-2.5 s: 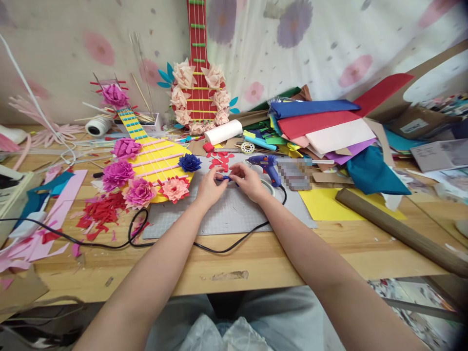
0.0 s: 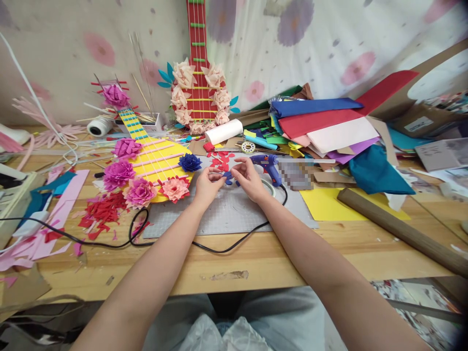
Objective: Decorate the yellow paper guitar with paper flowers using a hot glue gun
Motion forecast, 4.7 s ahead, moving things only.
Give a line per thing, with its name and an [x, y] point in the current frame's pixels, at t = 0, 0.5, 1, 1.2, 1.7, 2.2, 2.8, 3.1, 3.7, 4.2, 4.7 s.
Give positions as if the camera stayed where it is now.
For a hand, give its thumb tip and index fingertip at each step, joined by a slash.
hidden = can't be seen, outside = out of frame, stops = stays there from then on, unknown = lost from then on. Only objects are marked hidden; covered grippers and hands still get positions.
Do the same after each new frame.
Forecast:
blue hot glue gun: [268, 164] [268, 164] [268, 164] [268, 164] [268, 164] [271, 155] [253, 170] [251, 170] [252, 170] [252, 170] [264, 159]
right hand: [231, 170]/[234, 162] [228, 175]/[235, 166] [227, 174]/[234, 169] [227, 174]/[235, 169] [266, 176]/[280, 182] [261, 163]/[265, 167] [247, 178]/[252, 181] [246, 179]/[251, 182] [245, 178]/[251, 181] [245, 178]/[249, 180] [256, 166]/[258, 171]

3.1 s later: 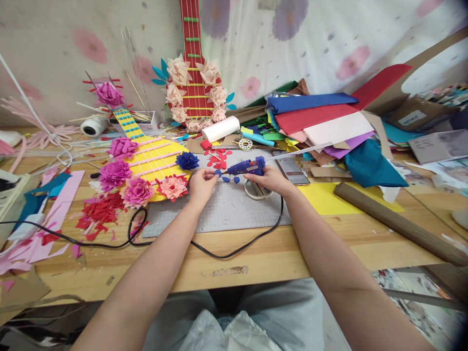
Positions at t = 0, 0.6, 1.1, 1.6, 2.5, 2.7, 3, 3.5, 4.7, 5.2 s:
blue hot glue gun: [249, 167] [249, 167] [249, 167] [261, 155] [268, 159] stops
blue paper petal: [217, 173] [219, 173] [220, 174] [221, 174] [219, 167] [221, 168] [224, 168] [227, 169] [194, 168] [193, 165]
left hand: [219, 175]/[215, 174] [220, 176]/[216, 175] [221, 177]/[217, 175] [220, 178]/[220, 175] [220, 171]/[217, 170] [221, 172]/[219, 171] [225, 173]/[222, 173] [200, 169]/[193, 139] [190, 165]/[194, 143] [188, 166]/[193, 144]
right hand: [243, 176]/[249, 179] [243, 175]/[248, 178] [242, 175]/[246, 177] [253, 163]/[256, 168] [243, 171]/[251, 170] [223, 170]/[225, 168] [224, 168]/[227, 170] [229, 170]/[231, 166] [194, 172]/[200, 166] [193, 167]/[200, 164]

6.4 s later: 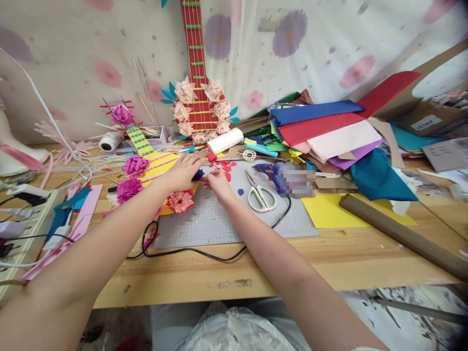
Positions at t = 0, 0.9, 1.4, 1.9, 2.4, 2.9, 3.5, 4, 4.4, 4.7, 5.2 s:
blue paper petal: hidden [223, 185] [231, 189] [235, 183] [235, 188] stops
left hand: [192, 181]/[206, 160] [226, 190]/[226, 184] [231, 193]/[229, 191] [232, 186]/[229, 184] [236, 188]/[230, 185] [238, 187]/[228, 184] [237, 187]/[226, 183] [236, 186]/[226, 183] [234, 184]/[226, 183] [236, 188]/[227, 183] [237, 187]/[228, 183]
right hand: [206, 176]/[211, 172] [249, 184]/[245, 183] [245, 187]/[242, 185] [242, 185]/[239, 180] [238, 184]/[241, 178] [237, 184]/[241, 178] [235, 186]/[240, 179] [236, 184]/[241, 179] [237, 189]/[242, 179] [238, 189]/[242, 179] [236, 186]/[241, 180]

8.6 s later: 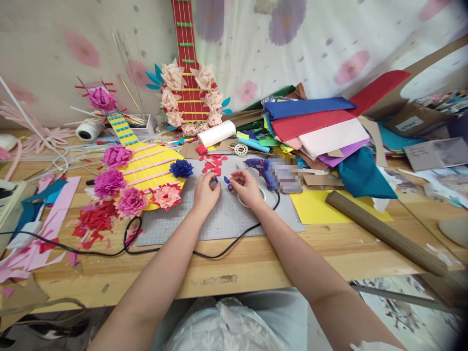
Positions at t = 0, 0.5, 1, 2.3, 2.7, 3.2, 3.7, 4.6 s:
blue hot glue gun: [263, 167] [263, 167] [263, 167] [253, 169] [243, 178] [243, 179] [243, 179] [258, 164]
blue paper petal: [227, 180] [224, 182] [223, 182] [215, 179] stops
left hand: [219, 185]/[220, 176] [222, 187]/[227, 176] [224, 185]/[220, 176] [214, 180]/[208, 175] [212, 178]/[205, 175] [213, 179]/[205, 175] [214, 180]/[206, 176] [217, 180]/[211, 177]
right hand: [229, 179]/[231, 176] [227, 184]/[228, 181] [228, 184]/[229, 178] [246, 175]/[246, 179] [234, 186]/[237, 183] [234, 186]/[237, 182] [234, 185]/[237, 182] [249, 168]/[257, 174]

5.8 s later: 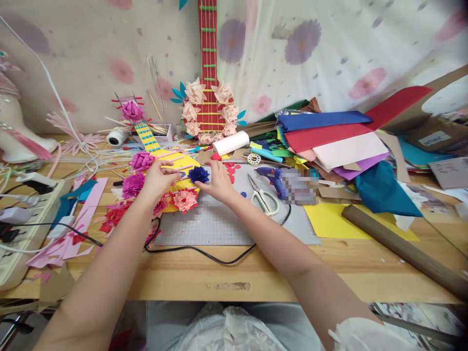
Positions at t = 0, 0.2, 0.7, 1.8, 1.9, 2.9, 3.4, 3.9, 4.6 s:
blue paper petal: [218, 197] [218, 197] [218, 197] [218, 197] [218, 197] [223, 192] [226, 189] [225, 186] [226, 189]
left hand: [184, 175]/[173, 164] [180, 176]/[169, 164] [184, 180]/[182, 166] [187, 179]/[187, 164] [187, 179]/[186, 164] [212, 183]/[217, 171] [225, 192]/[222, 184] [224, 189]/[220, 183] [227, 193]/[227, 183]
right hand: [198, 181]/[204, 165] [189, 181]/[195, 162] [193, 177]/[200, 162] [193, 176]/[202, 164] [193, 176]/[201, 164] [222, 197]/[217, 187] [229, 194]/[228, 182] [229, 190]/[231, 181] [233, 190]/[229, 182]

